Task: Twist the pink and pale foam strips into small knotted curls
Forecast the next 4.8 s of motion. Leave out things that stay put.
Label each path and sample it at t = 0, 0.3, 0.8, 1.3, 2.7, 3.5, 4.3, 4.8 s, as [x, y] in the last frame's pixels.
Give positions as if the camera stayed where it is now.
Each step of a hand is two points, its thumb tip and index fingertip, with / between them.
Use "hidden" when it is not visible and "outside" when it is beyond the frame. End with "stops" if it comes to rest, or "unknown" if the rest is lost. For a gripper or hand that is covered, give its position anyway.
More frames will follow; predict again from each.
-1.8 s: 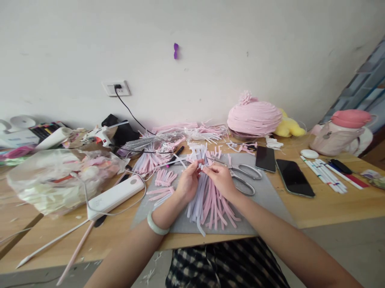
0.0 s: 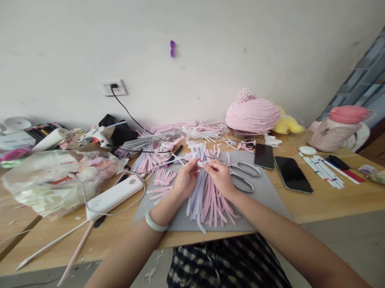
left hand: [196, 159]/[199, 160] [197, 160]/[200, 160] [198, 160]/[200, 159] [199, 162]/[202, 161] [199, 163]/[197, 166] [196, 162]/[197, 161] [198, 163]/[199, 169] [198, 164]/[201, 166]

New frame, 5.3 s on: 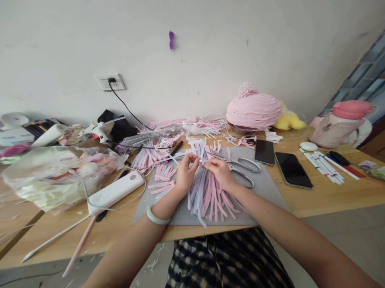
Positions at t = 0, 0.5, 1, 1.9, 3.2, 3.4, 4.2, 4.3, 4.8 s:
left hand: [199, 159]/[198, 159] [200, 160]/[201, 161] [199, 158]/[199, 160] [202, 165]/[201, 160] [208, 166]/[208, 161] [207, 165]/[206, 162] [200, 158]/[199, 158] [199, 158]/[197, 157] [202, 161]/[195, 150]
right hand: [204, 163]/[204, 169] [204, 163]/[205, 169] [205, 164]/[208, 170] [210, 158]/[209, 157] [207, 160]/[210, 160] [209, 159]/[209, 156] [210, 157]/[211, 159] [213, 154]/[215, 155] [205, 162]/[204, 162]

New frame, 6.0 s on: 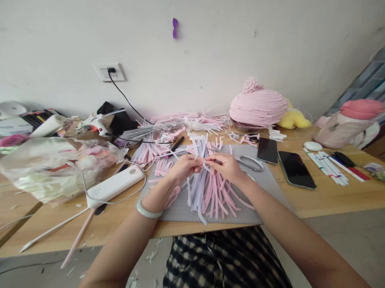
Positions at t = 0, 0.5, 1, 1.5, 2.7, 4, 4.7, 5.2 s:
left hand: [207, 162]/[204, 166] [203, 160]/[202, 156] [205, 161]/[204, 160] [204, 160]/[200, 154] [208, 161]/[205, 160] [211, 163]/[206, 166] [203, 155]/[200, 157] [206, 158]/[201, 158]

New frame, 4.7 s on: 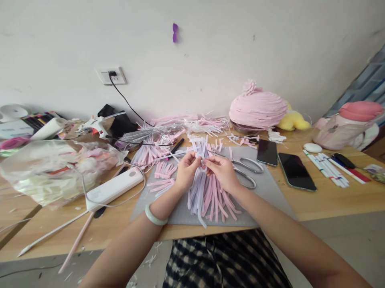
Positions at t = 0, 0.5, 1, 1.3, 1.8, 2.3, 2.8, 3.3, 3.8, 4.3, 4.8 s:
left hand: [203, 157]/[200, 159] [205, 161]/[201, 160] [207, 161]/[203, 162] [208, 162]/[205, 163] [208, 161]/[204, 163] [205, 160]/[203, 162] [203, 159]/[203, 160] [204, 161]/[203, 162] [208, 163]/[207, 164] [207, 162]/[203, 167] [203, 159]/[199, 163]
right hand: [203, 160]/[203, 164] [205, 160]/[206, 166] [206, 163]/[207, 166] [207, 165]/[210, 166] [209, 156]/[211, 160] [211, 159]/[207, 157] [212, 159]/[206, 158] [209, 162]/[204, 161] [209, 163]/[204, 163] [204, 167]/[202, 163] [208, 166]/[209, 166]

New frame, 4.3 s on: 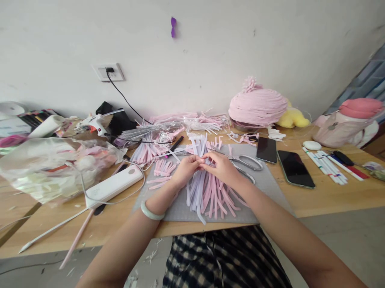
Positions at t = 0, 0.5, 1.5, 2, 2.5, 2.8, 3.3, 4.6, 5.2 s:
left hand: [206, 160]/[202, 165] [202, 156]/[198, 161] [199, 154]/[196, 157] [195, 152]/[192, 157] [199, 158]/[197, 160] [206, 162]/[205, 160] [205, 165]/[209, 158] [203, 158]/[201, 162] [202, 165]/[202, 163]
right hand: [203, 165]/[201, 161] [207, 164]/[208, 164] [205, 165]/[202, 160] [205, 166]/[202, 163] [210, 155]/[209, 156] [207, 157]/[207, 160] [206, 158]/[208, 162] [203, 164]/[202, 166] [206, 167]/[207, 166]

